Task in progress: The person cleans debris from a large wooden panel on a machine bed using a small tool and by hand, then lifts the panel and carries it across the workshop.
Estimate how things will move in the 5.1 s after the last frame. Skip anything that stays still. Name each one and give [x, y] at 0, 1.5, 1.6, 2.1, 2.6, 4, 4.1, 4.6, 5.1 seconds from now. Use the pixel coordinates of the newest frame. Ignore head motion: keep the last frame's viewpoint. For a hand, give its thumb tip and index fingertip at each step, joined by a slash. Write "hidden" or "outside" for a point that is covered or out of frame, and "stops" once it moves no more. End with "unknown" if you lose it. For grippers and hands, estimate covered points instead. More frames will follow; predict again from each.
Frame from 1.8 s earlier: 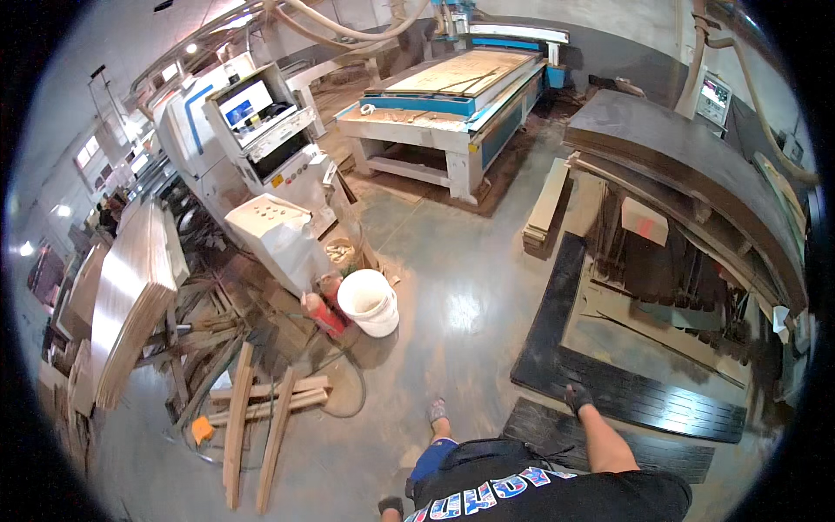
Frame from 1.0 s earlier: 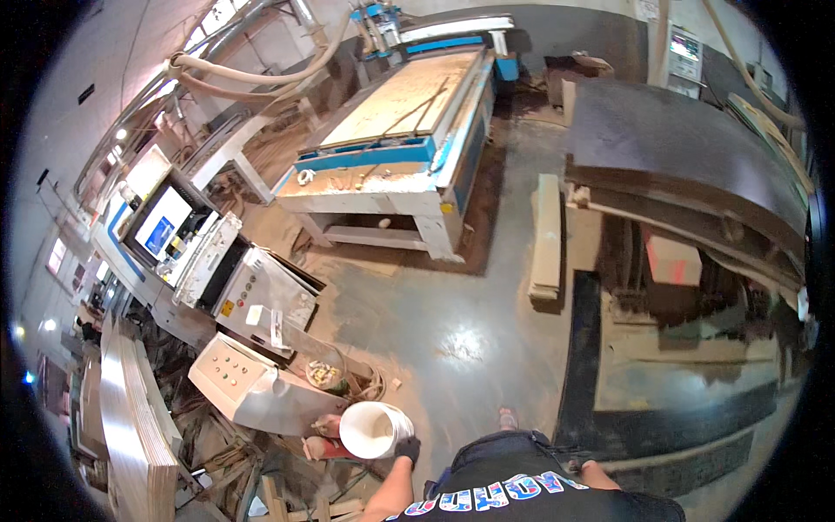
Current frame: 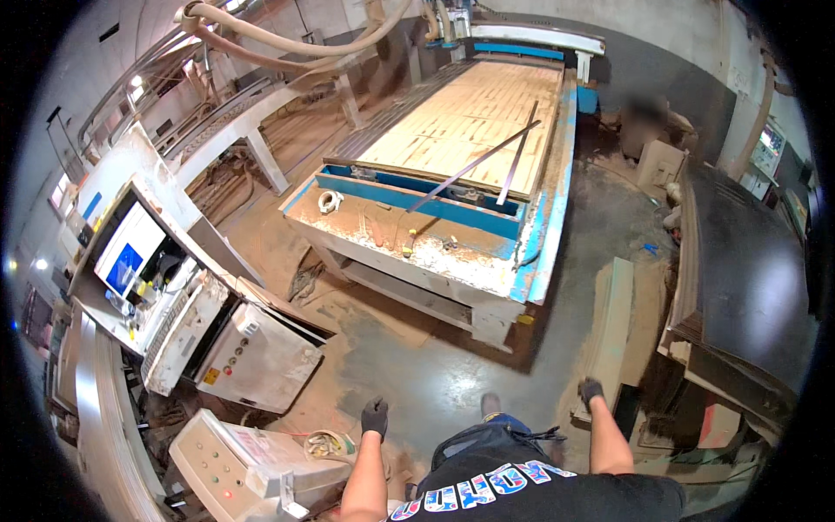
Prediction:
black L-shaped slotted wooden panel: [407, 104] [407, 104] [407, 104] [407, 104] [370, 106] [404, 107] [412, 107] [402, 108] [400, 108]
left hand: [385, 405]/[382, 402] [306, 299]/[305, 299] [301, 274]/[302, 276] [307, 194]/[311, 195] [332, 158]/[339, 156] [387, 162]/[391, 166] stops
right hand: [579, 384]/[578, 386] [483, 254]/[479, 258] [486, 256]/[485, 261] [457, 237]/[466, 240] [423, 233]/[432, 235] [434, 159]/[443, 160] [432, 161]/[440, 161] [416, 162]/[424, 165] [420, 167]/[428, 168]

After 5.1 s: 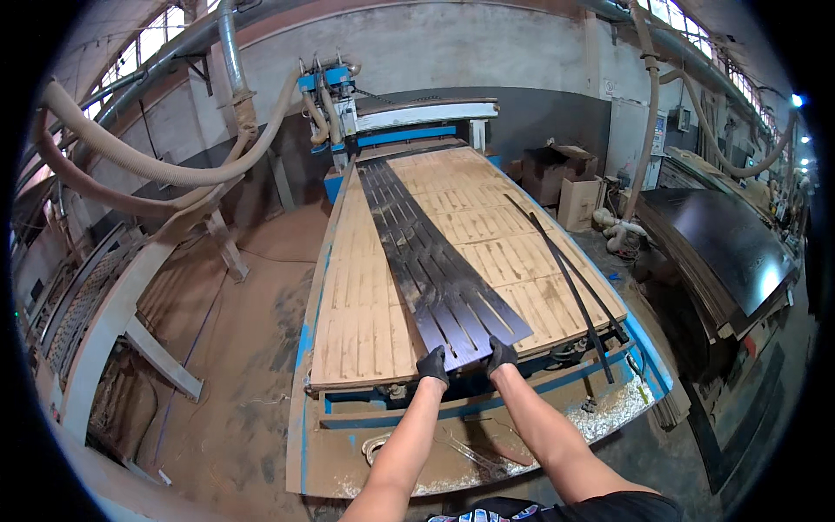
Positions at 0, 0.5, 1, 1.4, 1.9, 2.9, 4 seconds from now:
black L-shaped slotted wooden panel: [420, 256] [424, 257] [413, 260] [372, 266] [407, 277] [329, 196] [329, 196]
green-handled pliers: [633, 367] [633, 367] [633, 367] [633, 367] [633, 367] [608, 368] hidden
left hand: [448, 346]/[443, 345] [447, 341]/[438, 342] [427, 337]/[422, 335] [351, 350]/[353, 349] [374, 381]/[373, 387] [619, 380]/[611, 379] [587, 318]/[577, 319]
right hand: [495, 334]/[498, 331] [492, 332]/[498, 326] [474, 328]/[477, 325] [462, 397]/[456, 393] [643, 453]/[641, 448] [737, 433]/[734, 432] [682, 291]/[676, 290]

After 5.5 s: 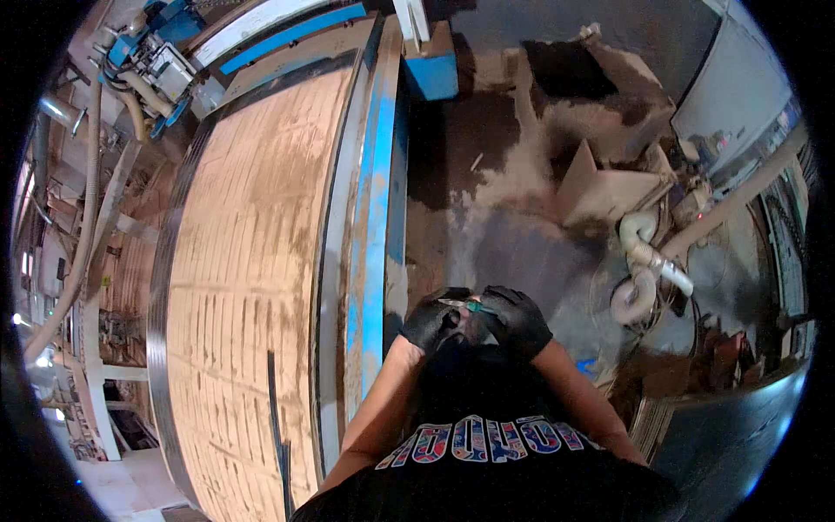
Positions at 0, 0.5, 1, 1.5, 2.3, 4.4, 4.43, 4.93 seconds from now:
green-handled pliers: [467, 305] [469, 111] [405, 79] [330, 39] [274, 68] stops
left hand: [458, 297]/[466, 286] [471, 151]/[474, 158] [417, 111]/[414, 108] [329, 119]/[308, 123] [331, 95]/[306, 104] stops
right hand: [485, 321]/[478, 302] [489, 155]/[492, 143] [425, 113]/[422, 108] [342, 59]/[344, 59] [282, 90]/[283, 86] stops

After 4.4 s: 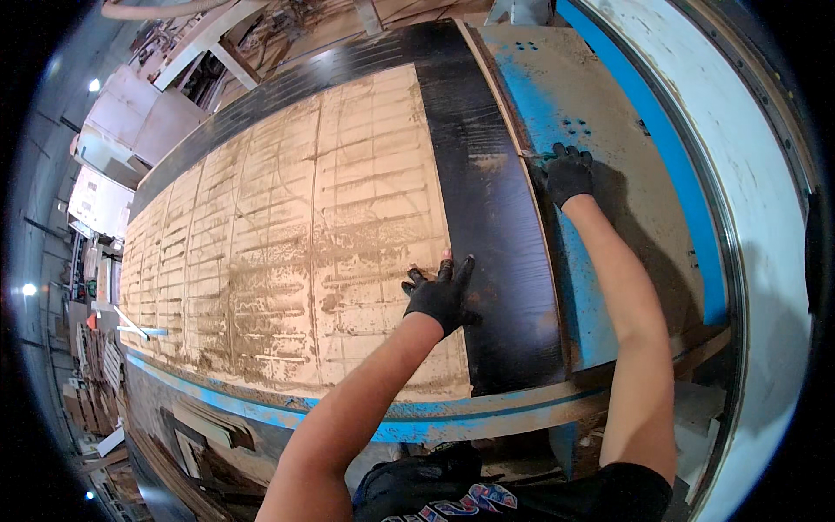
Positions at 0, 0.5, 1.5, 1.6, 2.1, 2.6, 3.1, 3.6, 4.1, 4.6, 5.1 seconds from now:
green-handled pliers: [540, 158] [526, 157] [527, 166] [526, 165] [522, 159] [503, 171] [524, 160] [519, 161] [500, 170] [571, 250] [580, 365]
right hand: [540, 173]/[552, 166] [532, 171]/[544, 160] [532, 180]/[544, 169] [532, 177]/[545, 166] [530, 171]/[543, 160] [513, 182]/[523, 175] [526, 173]/[539, 161] [534, 169]/[519, 154] [509, 179]/[515, 174] [563, 266]/[562, 261] [573, 369]/[561, 374]

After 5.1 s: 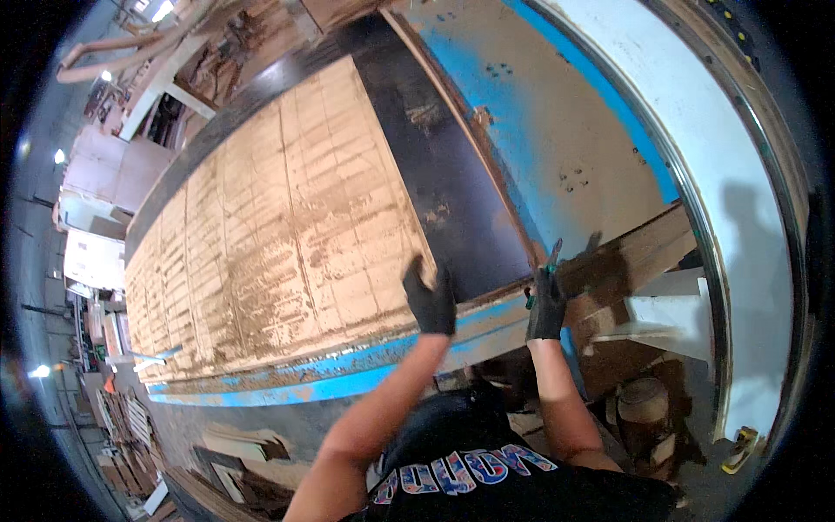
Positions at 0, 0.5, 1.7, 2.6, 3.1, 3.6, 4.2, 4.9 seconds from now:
black L-shaped slotted wooden panel: [411, 117] [401, 113] [400, 102] [360, 142] [378, 147] [395, 192] stops
green-handled pliers: [551, 264] [530, 272] [554, 250] [525, 323] [550, 325] [549, 280] [520, 311] [511, 202]
left hand: [439, 264]/[419, 255] [443, 280]/[449, 279] [456, 240]/[461, 247] [407, 306]/[409, 313] [402, 326]/[388, 328] [384, 283]/[350, 246] [377, 289]/[354, 253] [378, 285]/[350, 257]
right hand: [545, 269]/[536, 277] [528, 269]/[520, 279] [563, 242]/[552, 258] [537, 314]/[524, 325] [549, 325]/[542, 341] [543, 294]/[555, 280] [529, 323]/[534, 307] [515, 217]/[526, 201]

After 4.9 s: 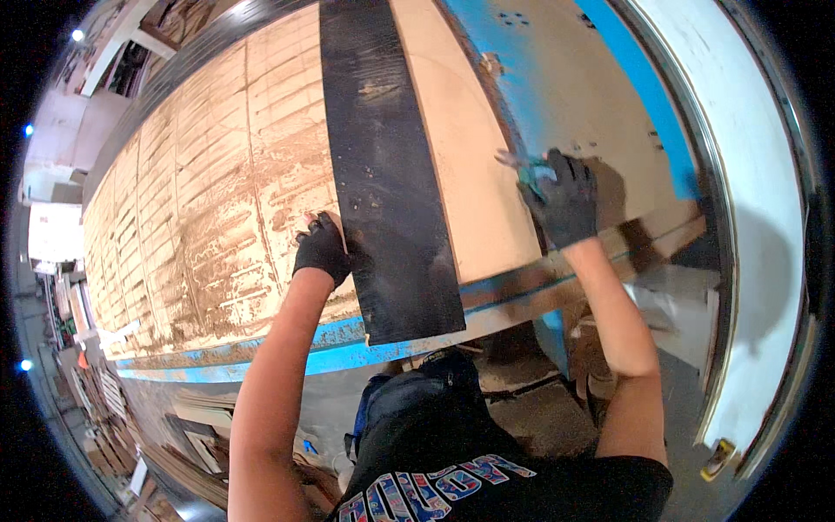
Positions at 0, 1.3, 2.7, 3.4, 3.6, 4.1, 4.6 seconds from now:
green-handled pliers: [526, 167] [470, 48] [504, 45] [475, 48] [468, 46] stops
right hand: [529, 185]/[543, 168] [474, 55]/[486, 49] [490, 42]/[503, 57] [481, 58]/[489, 46] [475, 55]/[485, 45] [478, 58]/[485, 46] [479, 56]/[480, 42]

